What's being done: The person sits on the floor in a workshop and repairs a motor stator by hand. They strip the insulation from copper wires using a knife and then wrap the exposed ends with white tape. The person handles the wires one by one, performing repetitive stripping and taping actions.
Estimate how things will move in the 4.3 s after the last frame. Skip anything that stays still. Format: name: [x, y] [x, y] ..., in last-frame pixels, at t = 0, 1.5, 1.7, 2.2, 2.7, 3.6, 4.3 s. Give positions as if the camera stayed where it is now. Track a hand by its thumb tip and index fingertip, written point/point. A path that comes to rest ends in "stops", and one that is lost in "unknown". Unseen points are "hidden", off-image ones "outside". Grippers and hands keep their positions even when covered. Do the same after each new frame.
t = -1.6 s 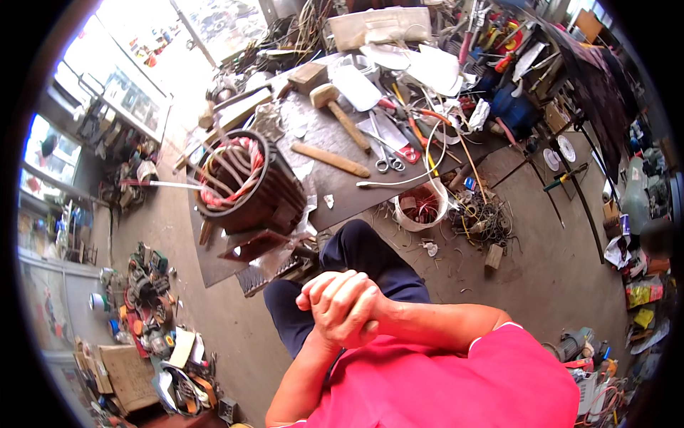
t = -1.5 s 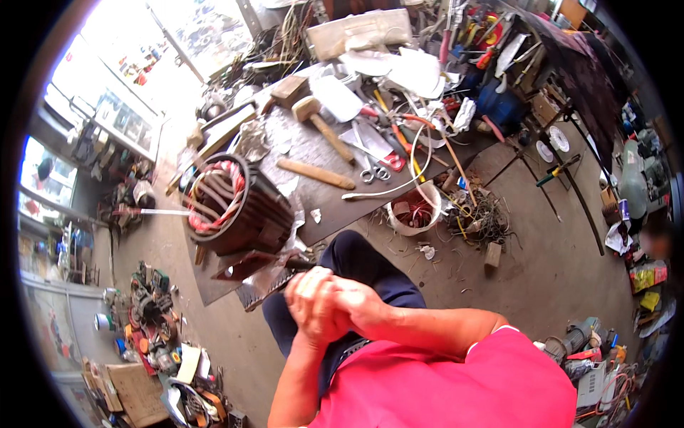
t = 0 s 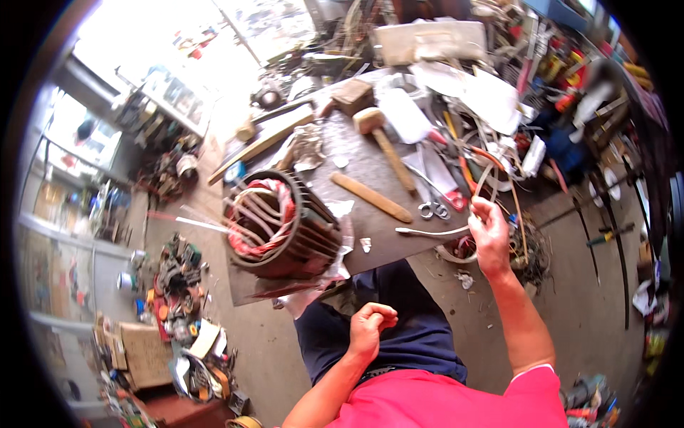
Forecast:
knife with reddish blade: hidden [252, 185] [274, 170] [215, 253] [340, 311] [371, 264] [360, 204]
left hand: [380, 316]/[387, 312] [248, 207]/[246, 202] [273, 188]/[265, 188] [220, 269]/[222, 257] [328, 351]/[322, 333] [305, 340]/[297, 336] [255, 250]/[242, 238]
right hand: [469, 219]/[472, 203] [401, 212]/[403, 186] [398, 211]/[401, 192] [389, 207]/[386, 194] [324, 348]/[314, 326] [371, 300]/[367, 287] [369, 221]/[369, 197]

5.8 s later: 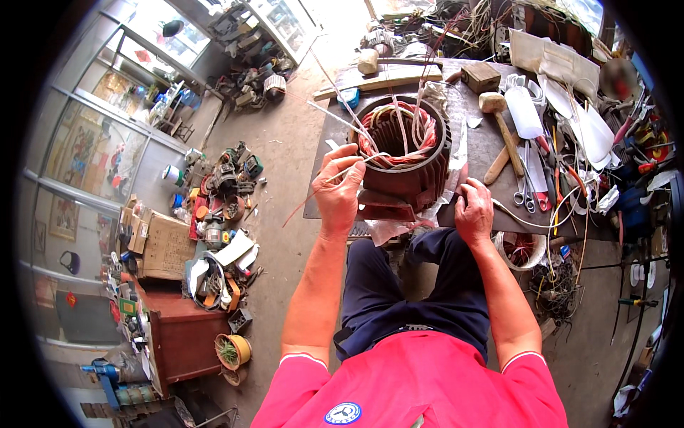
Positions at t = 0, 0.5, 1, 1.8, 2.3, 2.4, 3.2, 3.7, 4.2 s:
left hand: [361, 164]/[362, 158] [328, 153]/[338, 150] [323, 156]/[337, 151] [362, 147]/[366, 141] [387, 125]/[384, 122] [385, 135]/[376, 127] [369, 121]/[374, 116] [348, 128]/[353, 123] [335, 125]/[341, 119]

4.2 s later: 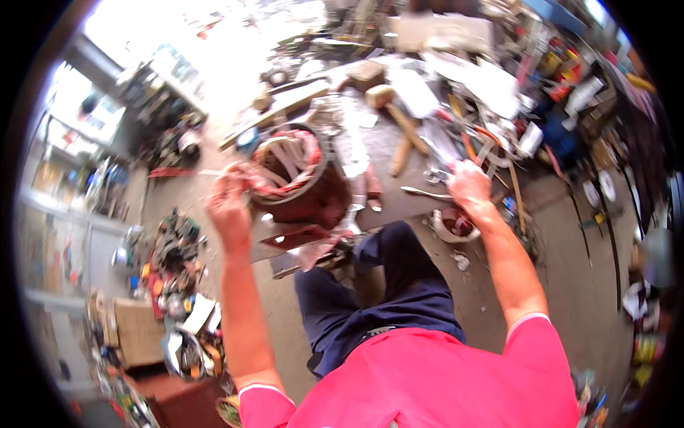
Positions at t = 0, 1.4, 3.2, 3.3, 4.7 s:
long steel scissors: [444, 163] [453, 136] [365, 197] [369, 196] [331, 202]
left hand: [236, 170]/[241, 162] [161, 170]/[177, 165] [249, 157]/[251, 160] [254, 158]/[253, 163] [266, 180]/[265, 161]
right hand: [455, 175]/[457, 169] [456, 155]/[455, 154] [372, 250]/[367, 224] [375, 251]/[371, 225] [373, 263]/[370, 225]

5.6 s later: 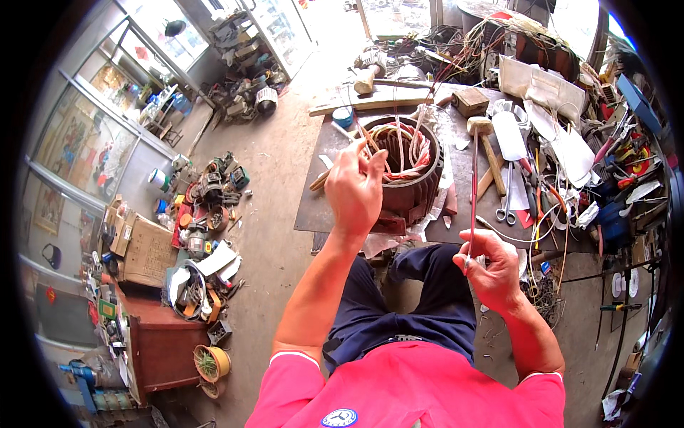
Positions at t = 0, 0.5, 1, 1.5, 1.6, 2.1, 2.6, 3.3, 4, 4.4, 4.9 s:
long steel scissors: [473, 200] [452, 214] [466, 203] [536, 189] [540, 191] [508, 203] [472, 212] [478, 208] [519, 204] [512, 207] [468, 222]
left hand: [381, 151]/[366, 147] [400, 143]/[401, 130] [435, 148]/[443, 127] [391, 129]/[392, 121] [354, 118]/[352, 114] [397, 156]/[382, 128] [415, 131]/[410, 124] [449, 159]/[463, 136] [396, 149]/[382, 153] [419, 142]/[411, 132] [430, 137]/[434, 126]
right hand: [455, 259]/[462, 236] [452, 270]/[466, 231] [462, 268]/[479, 220] [492, 244]/[501, 225] [491, 245]/[501, 225] [473, 260]/[483, 240] [461, 268]/[471, 241] [467, 269]/[483, 228] [479, 254]/[490, 232] [474, 260]/[484, 239] [462, 278]/[479, 242]

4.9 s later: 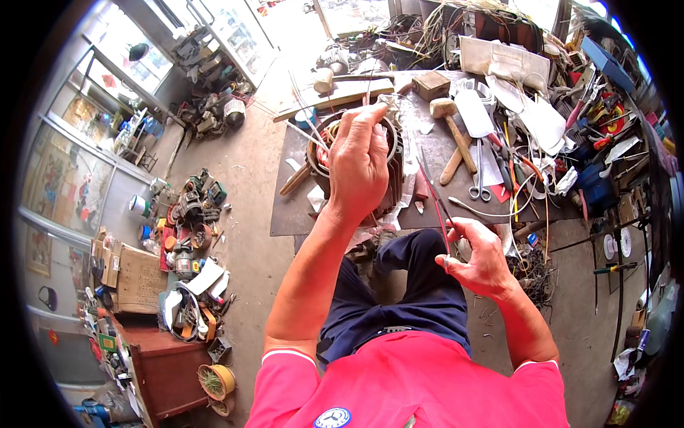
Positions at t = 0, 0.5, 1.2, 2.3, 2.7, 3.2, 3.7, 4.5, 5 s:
long steel scissors: [437, 203] [447, 202] [464, 190] [473, 191] [495, 188] [484, 190] [482, 198] [473, 192] [485, 188]
left hand: [381, 123]/[383, 112] [375, 131]/[368, 129] [434, 134]/[438, 119] [461, 149]/[463, 131] [453, 148]/[455, 131] [368, 142]/[352, 152] [376, 118]/[366, 103] [458, 122]/[463, 107] [475, 137]/[486, 86]
right hand: [439, 261]/[452, 222] [440, 261]/[451, 228] [452, 252]/[467, 210] [460, 251]/[475, 210] [475, 237]/[483, 216] [463, 244]/[472, 222] [459, 251]/[469, 229] [458, 256]/[475, 214] [465, 254]/[485, 211]

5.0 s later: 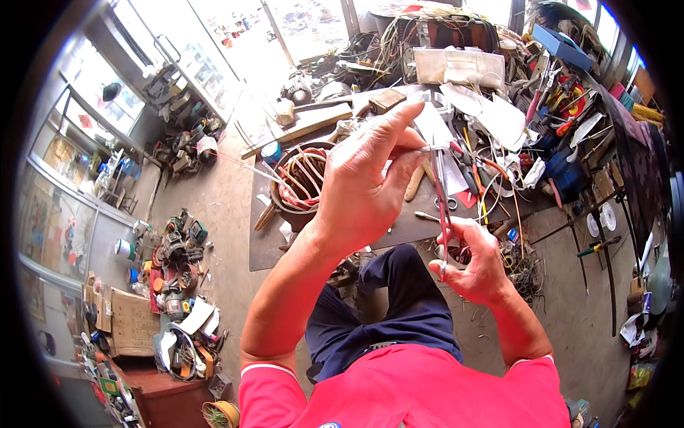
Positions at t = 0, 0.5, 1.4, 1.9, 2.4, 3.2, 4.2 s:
long steel scissors: [441, 200] [445, 198] [433, 197] [417, 183] hidden hidden [409, 187]
left hand: [415, 156]/[417, 105] [422, 165]/[421, 111] [321, 176]/[320, 162] [303, 147]/[286, 133] [288, 165]/[283, 157] [322, 209]/[317, 202] [315, 224]/[309, 206]
right hand: [431, 266]/[444, 222] [443, 257]/[451, 224] [425, 230]/[436, 217] [428, 200]/[432, 193] [327, 166]/[329, 149] [339, 172]/[340, 169] [327, 175]/[327, 172]

